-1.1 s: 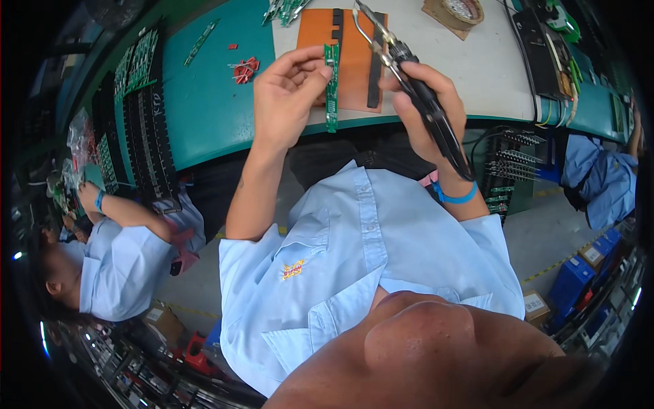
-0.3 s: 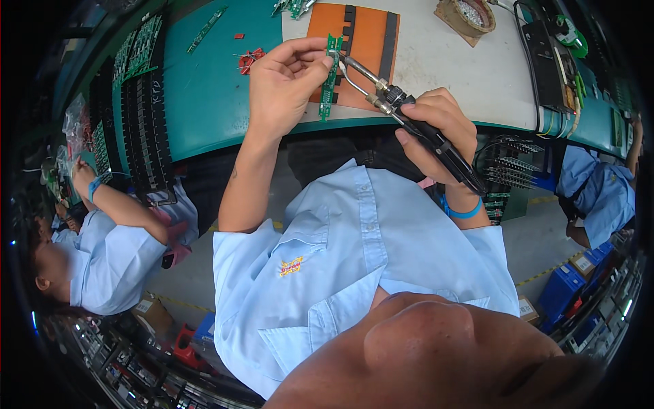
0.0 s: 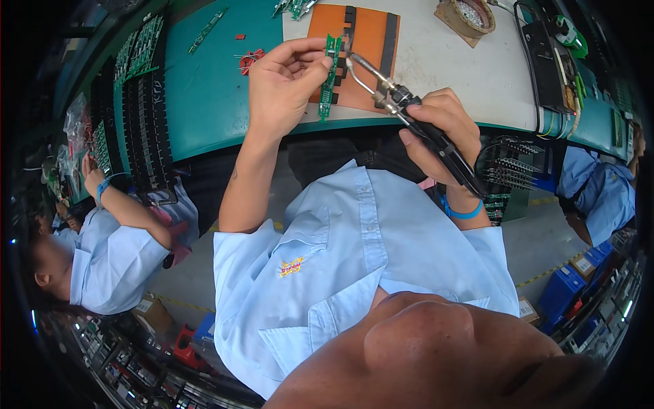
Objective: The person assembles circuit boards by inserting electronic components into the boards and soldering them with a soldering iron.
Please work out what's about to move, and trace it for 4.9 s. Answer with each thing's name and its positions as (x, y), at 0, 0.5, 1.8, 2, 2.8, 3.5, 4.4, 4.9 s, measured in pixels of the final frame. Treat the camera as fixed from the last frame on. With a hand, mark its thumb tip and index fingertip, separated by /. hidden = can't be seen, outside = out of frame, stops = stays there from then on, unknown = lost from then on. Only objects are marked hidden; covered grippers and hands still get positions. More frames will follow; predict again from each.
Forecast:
black soldering iron with solder feeder: (420, 125) (417, 134) (416, 131) (416, 131) (499, 83) hidden hidden (423, 61)
left hand: (330, 65)/(326, 43) (327, 63)/(321, 41) (327, 60)/(320, 39) (326, 60)/(320, 38) (275, 2)/outside (396, 161)/(436, 115) (398, 205)/(434, 172) (247, 41)/(243, 30)
right hand: (405, 136)/(405, 110) (401, 143)/(398, 119) (399, 140)/(395, 119) (401, 139)/(397, 118) (477, 68)/(496, 53) (483, 66)/(499, 56) (419, 59)/(442, 32) (392, 62)/(408, 33)

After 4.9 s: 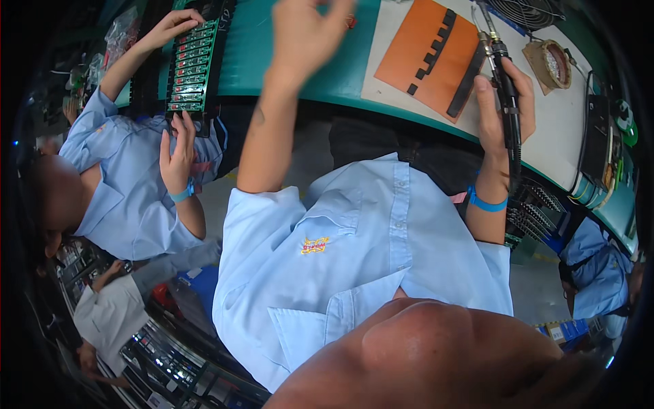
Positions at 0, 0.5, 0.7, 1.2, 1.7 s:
small red electronic component: hidden outside outside (411, 23) (487, 78)
left hand: (346, 1)/outside outside (401, 34)/(406, 21) (403, 31)/(398, 5) outside
right hand: (477, 79)/(501, 59) (472, 79)/(491, 60) (460, 81)/(484, 62) (474, 78)/(506, 66) (473, 81)/(501, 64)

